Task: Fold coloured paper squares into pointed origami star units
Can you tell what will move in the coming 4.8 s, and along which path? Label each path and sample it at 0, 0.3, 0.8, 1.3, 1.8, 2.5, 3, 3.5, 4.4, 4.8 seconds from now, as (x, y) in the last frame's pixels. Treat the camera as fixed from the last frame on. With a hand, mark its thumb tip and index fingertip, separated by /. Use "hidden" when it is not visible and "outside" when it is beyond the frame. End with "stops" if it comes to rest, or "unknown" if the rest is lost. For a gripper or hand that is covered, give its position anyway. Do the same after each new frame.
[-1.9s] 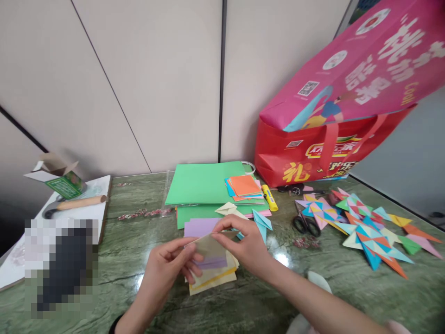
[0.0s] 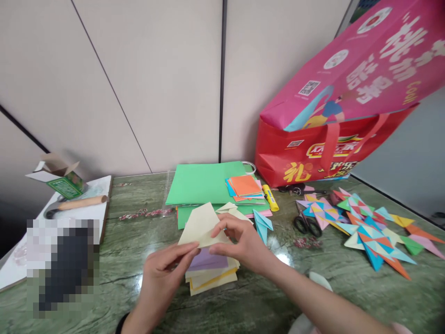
left hand: (195, 252)/(201, 247) (199, 253)/(205, 248) (196, 247)/(193, 228) (196, 244)/(198, 240) (197, 244)/(199, 238) (204, 251)/(204, 247) (197, 247)/(198, 240) (197, 244)/(199, 248) (190, 241)/(201, 243) (203, 253)/(204, 251)
right hand: (208, 252)/(213, 240) (207, 250)/(210, 244) (208, 243)/(211, 242) (208, 243)/(213, 242) (211, 243)/(222, 225) (207, 250)/(217, 233) (209, 246)/(217, 232) (210, 245)/(214, 235) (211, 239)/(215, 238) (207, 244)/(213, 242)

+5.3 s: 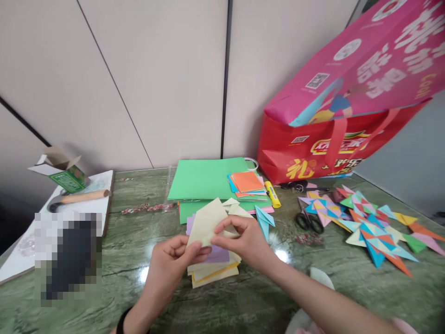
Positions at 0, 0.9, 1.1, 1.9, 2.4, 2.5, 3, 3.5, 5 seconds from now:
pale yellow origami paper: (209, 223) (213, 226) (209, 222) (219, 250) (207, 255) (206, 255) (209, 262) (201, 268) (207, 275)
left hand: (206, 243)/(205, 246) (206, 247)/(206, 247) (201, 242)/(200, 245) (210, 253)/(209, 254) (196, 236)/(198, 235) (197, 237)/(199, 236) (202, 242)/(207, 241) (200, 242)/(203, 239) (206, 248)/(206, 239)
right hand: (211, 240)/(216, 235) (216, 245)/(215, 215) (220, 238)/(218, 212) (219, 234)/(215, 215) (209, 243)/(206, 240) (208, 243)/(205, 243) (211, 239)/(204, 241) (205, 257)/(194, 232) (206, 252)/(203, 248)

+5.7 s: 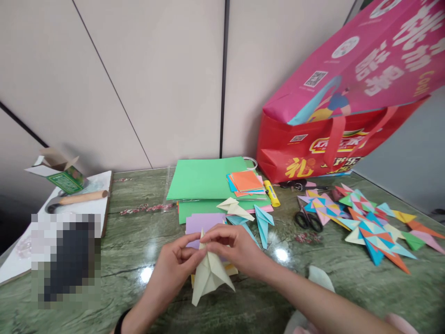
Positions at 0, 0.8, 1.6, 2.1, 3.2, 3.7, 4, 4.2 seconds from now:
left hand: (209, 250)/(206, 236) (213, 256)/(206, 237) (217, 261)/(210, 239) (216, 268)/(210, 238) stops
right hand: (205, 247)/(199, 245) (204, 250)/(197, 249) (203, 253)/(201, 253) (202, 249)/(205, 249) (208, 230)/(208, 246) (204, 250)/(208, 250) (205, 249)/(208, 254) (205, 249)/(208, 254)

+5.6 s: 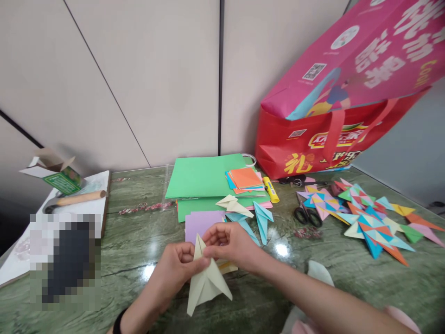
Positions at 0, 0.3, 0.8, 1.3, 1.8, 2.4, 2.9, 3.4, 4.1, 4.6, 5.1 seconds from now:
pale yellow origami paper: (206, 278) (207, 280) (207, 274) (208, 279) (203, 272) (199, 274) (191, 262) (184, 252) (163, 268) (172, 266) (174, 264)
left hand: (215, 261)/(205, 267) (215, 260)/(209, 264) (216, 258)/(206, 261) (205, 241)/(196, 267) (200, 237)/(193, 262) (192, 237)/(182, 260) (184, 233)/(177, 255) (177, 227)/(175, 244) (192, 237)/(198, 233) (197, 250)/(189, 272) (194, 252)/(199, 247)
right hand: (200, 258)/(205, 244) (199, 258)/(206, 247) (201, 248)/(206, 251) (199, 253)/(205, 254) (200, 250)/(207, 254) (199, 249)/(205, 255) (200, 250)/(208, 254) (205, 251)/(210, 255) (200, 244)/(200, 240) (202, 243)/(201, 249) (203, 245)/(202, 250)

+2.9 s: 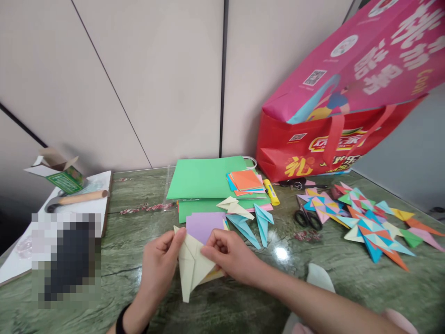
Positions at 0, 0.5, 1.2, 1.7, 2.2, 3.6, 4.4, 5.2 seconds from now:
pale yellow origami paper: (193, 263) (186, 252) (166, 268) (175, 266) (176, 264) (203, 272) (201, 254) (201, 247)
left hand: (186, 234)/(179, 255) (180, 227)/(177, 244) (194, 237)/(201, 233) (199, 250)/(191, 272) (197, 253)/(201, 248) (202, 245)/(199, 233) (196, 244)/(194, 247) (196, 243)/(197, 242)
right hand: (202, 251)/(210, 255) (207, 252)/(212, 255) (202, 244)/(202, 241) (204, 243)/(203, 249) (205, 246)/(204, 251) (206, 252)/(201, 241) (204, 247)/(209, 237) (204, 239)/(211, 240)

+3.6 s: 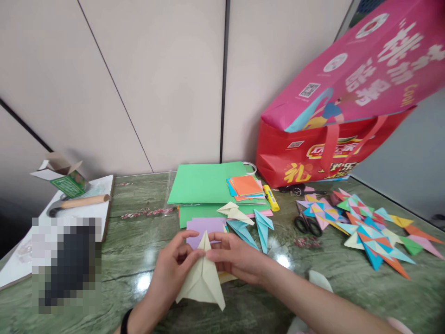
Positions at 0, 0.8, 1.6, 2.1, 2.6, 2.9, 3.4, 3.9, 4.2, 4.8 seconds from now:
pale yellow origami paper: (204, 276) (202, 259) (201, 251) (202, 255) (204, 246) (204, 245) (202, 244) (204, 259) (204, 260) (205, 269)
left hand: (202, 250)/(199, 238) (197, 249)/(195, 252) (197, 247)/(197, 247) (196, 246)/(195, 242) (198, 250)/(198, 244) (201, 250)/(201, 245) (201, 249)/(200, 248) (202, 249)/(200, 248) (202, 249)/(200, 251) (214, 260)/(215, 269)
right hand: (207, 257)/(202, 246) (205, 251)/(209, 242) (205, 243)/(211, 245) (205, 248)/(211, 248) (207, 246)/(213, 245) (208, 248)/(211, 246) (206, 249)/(207, 251) (207, 250)/(208, 243) (206, 248)/(208, 246) (206, 252)/(207, 248)

